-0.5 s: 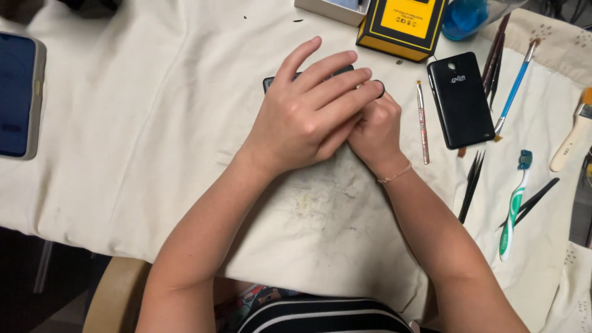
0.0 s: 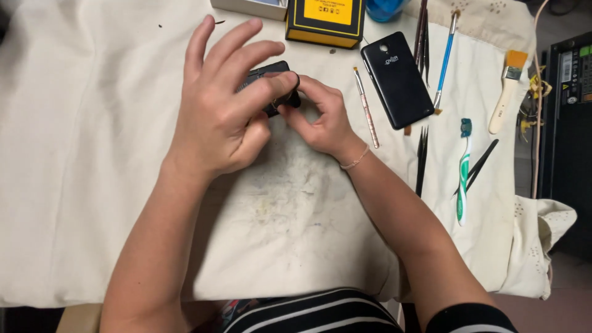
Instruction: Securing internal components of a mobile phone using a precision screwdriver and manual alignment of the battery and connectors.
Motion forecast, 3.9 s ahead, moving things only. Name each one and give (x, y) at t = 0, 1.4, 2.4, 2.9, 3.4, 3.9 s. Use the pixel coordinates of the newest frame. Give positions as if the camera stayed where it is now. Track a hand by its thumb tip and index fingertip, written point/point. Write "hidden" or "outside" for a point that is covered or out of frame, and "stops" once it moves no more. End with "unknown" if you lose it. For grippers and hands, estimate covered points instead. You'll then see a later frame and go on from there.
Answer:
black phone with exposed battery: (259, 92) (238, 105) (232, 105) (234, 104) (235, 100) (241, 98)
black precision screwdriver: (292, 92) hidden (287, 101) (290, 106) (290, 95) (299, 86)
left hand: (256, 110)/(288, 83) (237, 159)/(276, 89) (243, 156)/(292, 92) (247, 154)/(302, 96) (226, 156)/(291, 89) (219, 153)/(294, 86)
right hand: (281, 104)/(275, 78) (282, 110)/(275, 93) (273, 116)/(283, 106) (270, 114)/(284, 105) (283, 109)/(270, 88) (285, 98)/(292, 93)

